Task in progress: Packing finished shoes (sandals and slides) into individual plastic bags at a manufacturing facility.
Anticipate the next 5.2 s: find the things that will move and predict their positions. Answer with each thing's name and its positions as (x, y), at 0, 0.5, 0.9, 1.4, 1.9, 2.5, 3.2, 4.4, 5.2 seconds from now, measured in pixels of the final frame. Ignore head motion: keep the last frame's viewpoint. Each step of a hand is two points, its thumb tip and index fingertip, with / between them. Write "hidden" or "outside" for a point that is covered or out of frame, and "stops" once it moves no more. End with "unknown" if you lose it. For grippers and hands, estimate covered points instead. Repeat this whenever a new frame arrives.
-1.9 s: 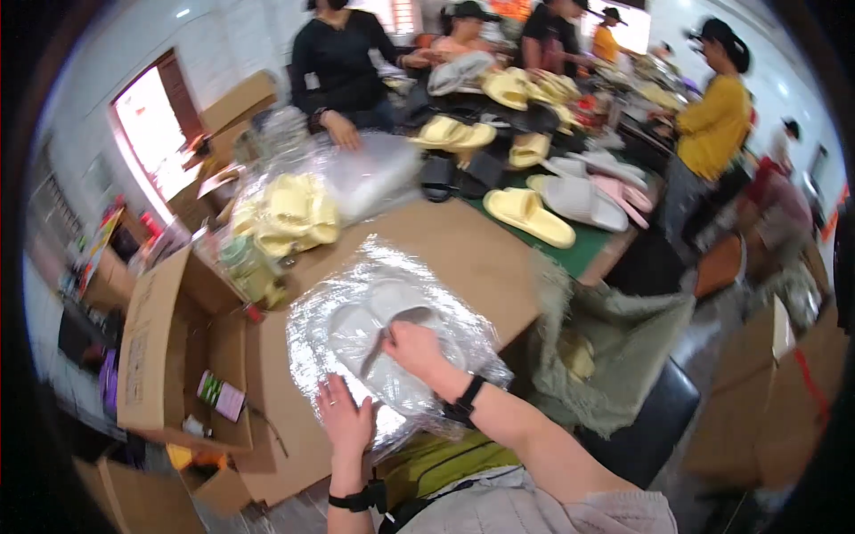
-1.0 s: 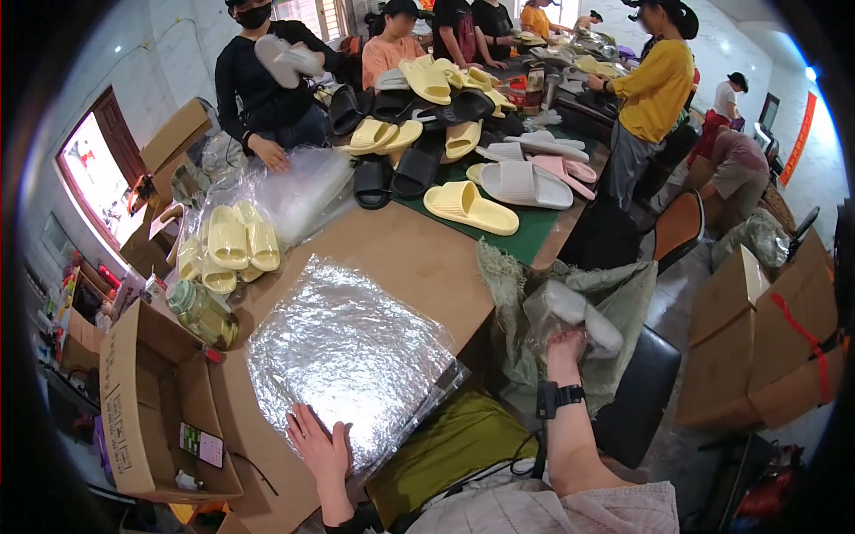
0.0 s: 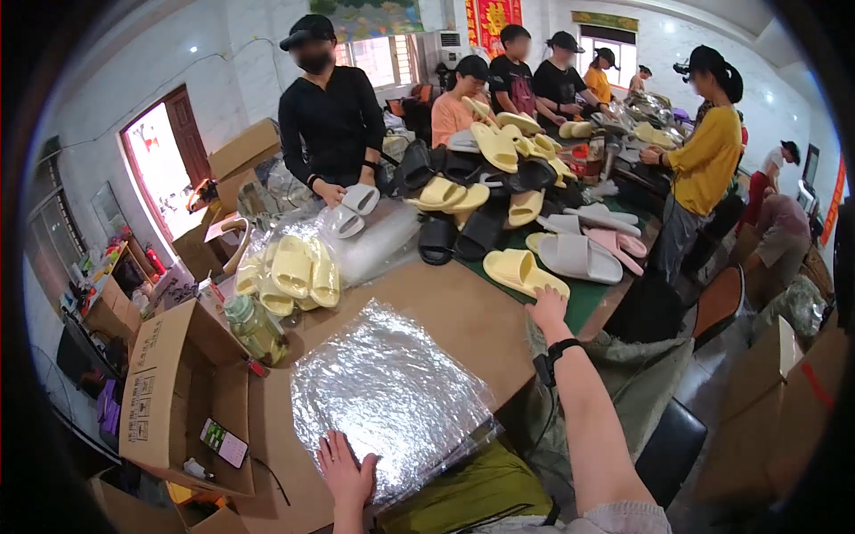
yellow slide: (525, 274) (473, 295) (398, 345) (432, 359) (439, 351) (427, 356) (440, 387) (459, 407) (500, 422)
yellow slide: (538, 243) (514, 264) (445, 310) (442, 312) (443, 305) (461, 324) (472, 357) (482, 368) (527, 383)
right hand: (530, 294)/(537, 281) (482, 330)/(485, 317) (434, 378)/(429, 361) (480, 376)/(472, 367) (435, 338)/(447, 309) (457, 341)/(458, 329) (451, 372)/(467, 369) (482, 396)/(488, 394) (526, 412)/(524, 396)

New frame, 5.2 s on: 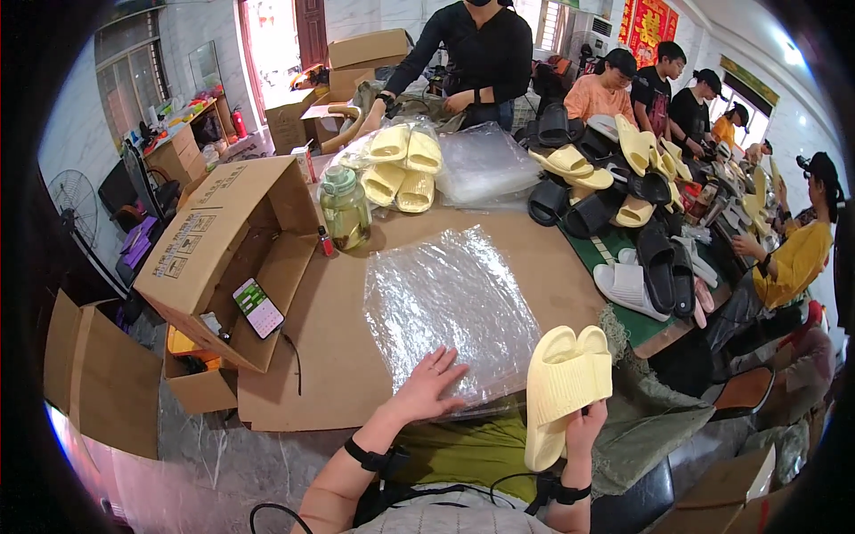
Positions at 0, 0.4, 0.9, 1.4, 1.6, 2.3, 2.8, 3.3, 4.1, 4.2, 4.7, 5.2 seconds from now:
yellow slide: (550, 395) (543, 400) (491, 425) (482, 421) (468, 411) (453, 334) (455, 336) (461, 339) (622, 397) (620, 401) hidden hidden
yellow slide: (593, 370) (590, 371) (540, 384) (531, 390) (515, 378) (501, 325) (502, 321) (510, 321) (644, 425) (644, 428) hidden hidden
clear plastic bag: (448, 316) (450, 317) (448, 316) (450, 315) (459, 321) (466, 332) (466, 326) (462, 324) (631, 420) (631, 423) hidden hidden
left hand: (461, 401)/(465, 365) (457, 387)/(462, 365) (447, 363)/(454, 351) (450, 370)/(460, 353) (478, 391)/(488, 371) (444, 375)/(444, 341) (443, 373)/(422, 338) (445, 376)/(414, 338) (434, 379)/(411, 336) (433, 379)/(409, 336) unknown
right hand: (573, 397)/(579, 382) (565, 399)/(576, 382) (522, 422)/(523, 401) (500, 413)/(512, 407) (487, 396)/(497, 393) (481, 414)/(479, 383) (475, 331)/(495, 329) (483, 332)/(496, 337) (615, 421)/(624, 414) (612, 422)/(624, 416) (598, 411)/(593, 411) (618, 303)/(637, 292)

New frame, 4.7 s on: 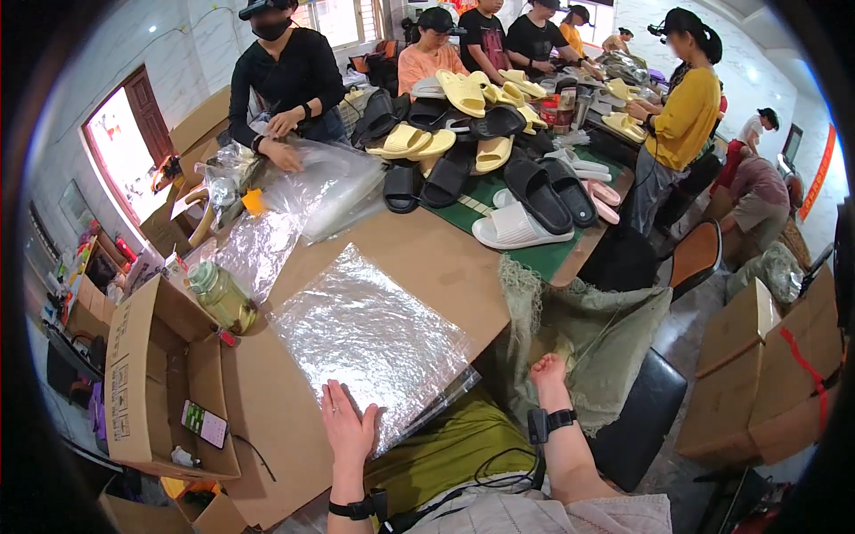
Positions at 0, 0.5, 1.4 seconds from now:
light gray slide: (520, 228) (503, 234) (388, 315)
light gray slide: (506, 199) (506, 199) (420, 256)
black slide: (537, 192) (537, 192) (418, 257)
black slide: (569, 191) (569, 191) (474, 240)
right hand: (546, 352)/(541, 355) (504, 249)/(518, 229) (398, 287)/(403, 267)

